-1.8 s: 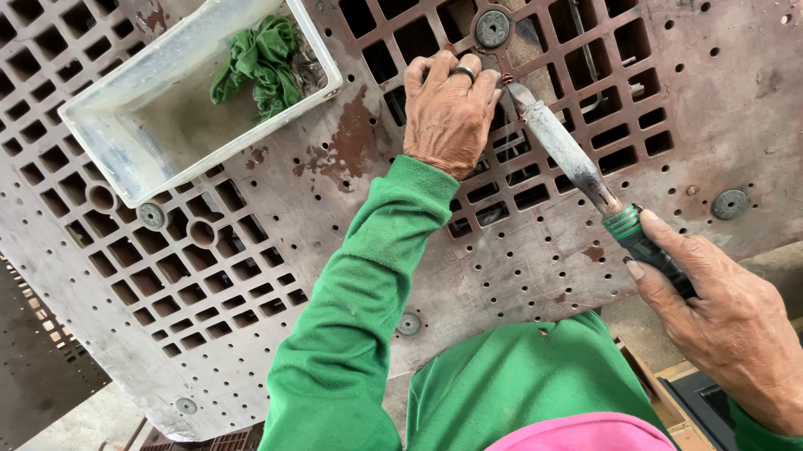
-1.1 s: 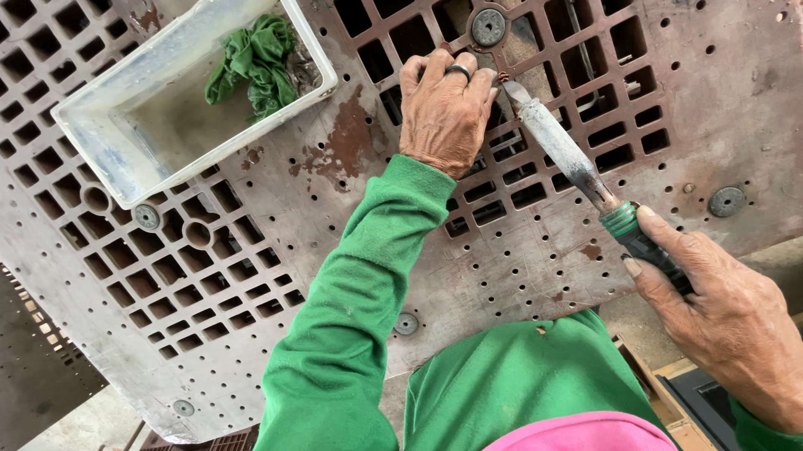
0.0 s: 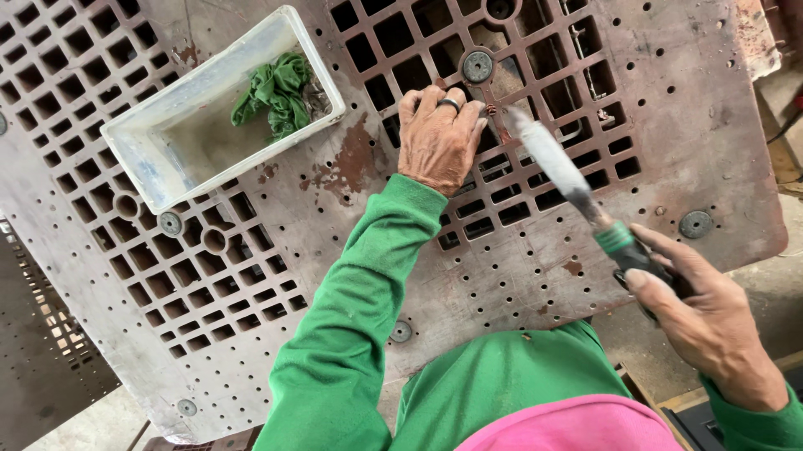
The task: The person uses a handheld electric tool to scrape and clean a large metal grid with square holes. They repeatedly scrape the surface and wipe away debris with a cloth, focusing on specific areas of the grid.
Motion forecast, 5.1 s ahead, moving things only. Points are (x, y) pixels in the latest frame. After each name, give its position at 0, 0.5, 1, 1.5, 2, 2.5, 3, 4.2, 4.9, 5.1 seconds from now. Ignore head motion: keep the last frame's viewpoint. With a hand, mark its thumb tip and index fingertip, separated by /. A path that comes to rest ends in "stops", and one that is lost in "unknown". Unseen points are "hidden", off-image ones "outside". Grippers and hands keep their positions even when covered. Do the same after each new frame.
soldering iron with green and black handle: (600, 223) (694, 177) (666, 172) (676, 180) (673, 180) (667, 184) (674, 187) (653, 196) stops
grey rag: (316, 98) (316, 98) (316, 98) (316, 98) (320, 115) (195, 106) (215, 138) (490, 125) (478, 103) (492, 127)
green cloth: (275, 93) (275, 93) (275, 93) (279, 132) (245, 124) stops
left hand: (482, 122)/(476, 105) (485, 134)/(472, 90) (271, 108)/(264, 98) (250, 134)/(241, 128) (327, 126)/(309, 107) (176, 95)/(168, 65) (237, 137)/(214, 122) (476, 136)/(477, 112) (476, 117)/(471, 96) (473, 133)/(481, 114)
right hand: (632, 283)/(638, 228) (675, 237)/(700, 199) (653, 227)/(654, 226) (636, 204)/(640, 226) (640, 216)/(646, 251) (647, 214)/(641, 212) (650, 217)/(648, 240) (646, 253)/(677, 209) stops

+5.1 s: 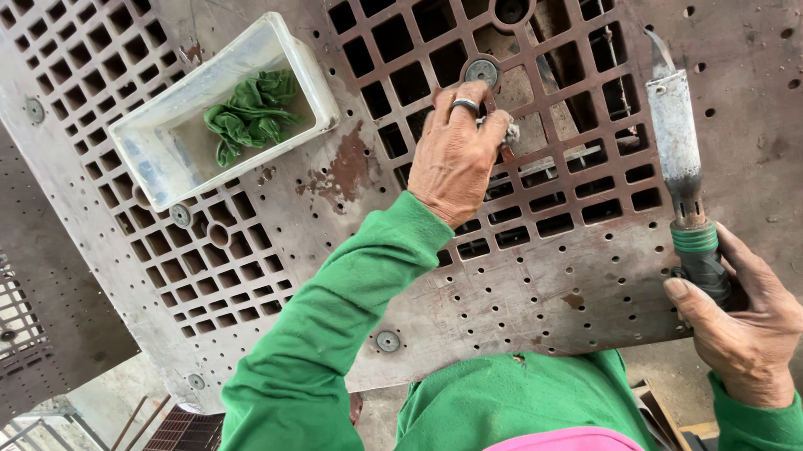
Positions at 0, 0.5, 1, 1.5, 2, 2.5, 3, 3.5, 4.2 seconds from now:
soldering iron with green and black handle: (690, 213) (687, 213) (682, 212) (673, 198) (655, 223) (592, 260) (568, 258) (559, 253) (567, 243)
grey rag: (506, 130) (515, 124) (505, 134) (451, 95) (266, 105) stops
left hand: (487, 132)/(496, 112) (492, 135)/(504, 107) (491, 142)/(497, 116) (443, 120)/(430, 84) (356, 135)/(329, 114) (464, 152)/(449, 138) (469, 152)/(457, 141) (460, 150)/(449, 131) (453, 150)/(441, 131)
right hand: (671, 279)/(717, 233) (670, 281)/(713, 232) (665, 277)/(708, 233) (657, 268)/(680, 234) (639, 308)/(649, 262) (609, 331)/(606, 292) (585, 331)/(587, 275) (580, 321)/(588, 265) (586, 311)/(598, 259)

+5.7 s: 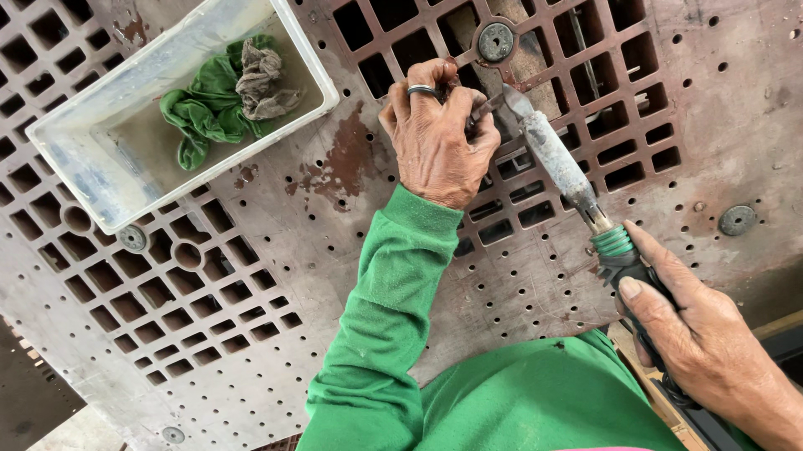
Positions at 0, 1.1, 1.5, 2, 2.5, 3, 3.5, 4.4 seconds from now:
soldering iron with green and black handle: (600, 223) (613, 215) (615, 215) (613, 212) (612, 211) (613, 204) (607, 224) (608, 217)
right hand: (629, 287)/(634, 230) (640, 275)/(637, 225) (642, 273)/(639, 222) (639, 272)/(640, 220) (639, 272)/(637, 217) (638, 270)/(644, 211) (631, 284)/(637, 230) (629, 283)/(637, 224)

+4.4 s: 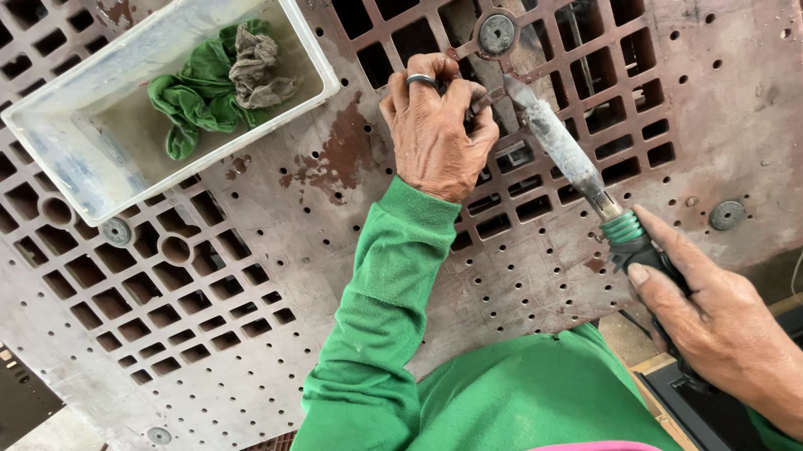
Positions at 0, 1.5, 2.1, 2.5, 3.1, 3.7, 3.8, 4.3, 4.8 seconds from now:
soldering iron with green and black handle: (610, 208) (561, 251) (593, 235) (602, 223) (612, 209) (588, 221) (585, 222) (582, 224) (588, 218)
left hand: (482, 112)/(472, 93) (482, 102)/(470, 104) (482, 92)/(474, 93) (481, 93)/(481, 91) (489, 84)/(489, 84) (487, 88)/(488, 87) (488, 88)/(487, 86) (487, 87)/(486, 89) (483, 94)/(489, 87)
right hand: (630, 273)/(638, 215) (593, 320)/(555, 344) (629, 304)/(585, 323) (634, 301)/(597, 323) (669, 252)/(594, 260) (624, 295)/(562, 281) (623, 297)/(561, 283) (616, 303)/(553, 290) (622, 287)/(566, 278)

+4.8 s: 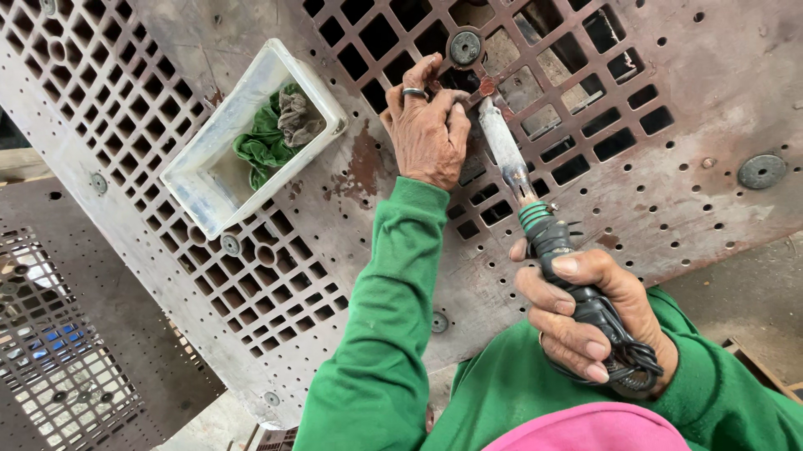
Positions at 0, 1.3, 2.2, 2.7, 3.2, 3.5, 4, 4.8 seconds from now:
soldering iron with green and black handle: (529, 200) (532, 204) (555, 235) (600, 213) (576, 204) (596, 183) (625, 114) (613, 107)
left hand: (460, 112)/(464, 105) (449, 126)/(459, 109) (447, 125)/(458, 110) (465, 119)/(453, 107) (465, 121)/(454, 113) (461, 120)/(451, 97) (451, 106)/(436, 71) (449, 102)/(434, 75)
right hand: (568, 256)/(522, 255) (577, 265)/(527, 263) (593, 310)/(551, 292) (611, 281)/(619, 227) (586, 268)/(599, 220) (617, 255)/(617, 204) (673, 176)/(666, 115) (659, 170)/(648, 108)

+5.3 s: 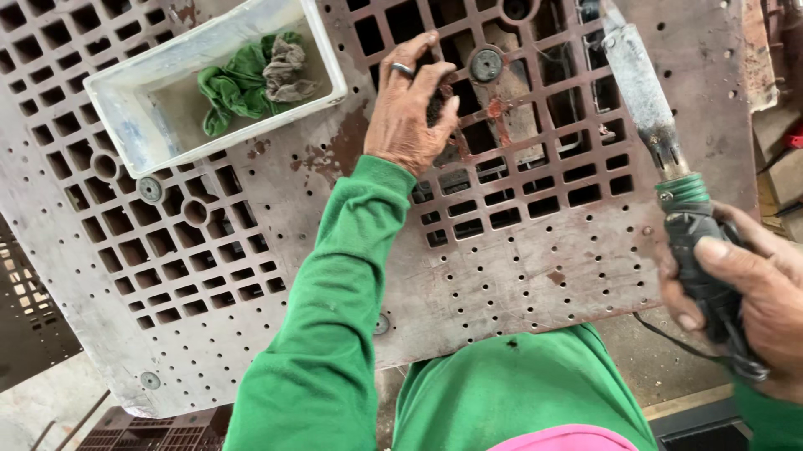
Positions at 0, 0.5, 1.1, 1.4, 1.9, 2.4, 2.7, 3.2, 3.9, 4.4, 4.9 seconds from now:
soldering iron with green and black handle: (675, 173) (654, 233) (656, 216) (686, 191) (664, 216) (579, 254) (558, 248) (552, 245) (544, 245) stops
left hand: (451, 104)/(445, 69) (448, 101)/(452, 67) (448, 100)/(451, 62) (448, 105)/(450, 71) (445, 104)/(442, 94) (451, 121)/(448, 105) (448, 122)/(443, 107) (451, 122)/(447, 110) (482, 132)/(466, 123) (481, 137)/(472, 121) (481, 114)/(470, 129)
right hand: (694, 242)/(677, 210) (673, 316)/(645, 260) (662, 294)/(661, 237) (718, 261)/(693, 209) (668, 304)/(656, 245) (597, 308)/(609, 262) (575, 300)/(583, 250) (567, 303)/(576, 251) (563, 305)/(575, 254) (551, 307)/(563, 260) (553, 307)/(565, 259)

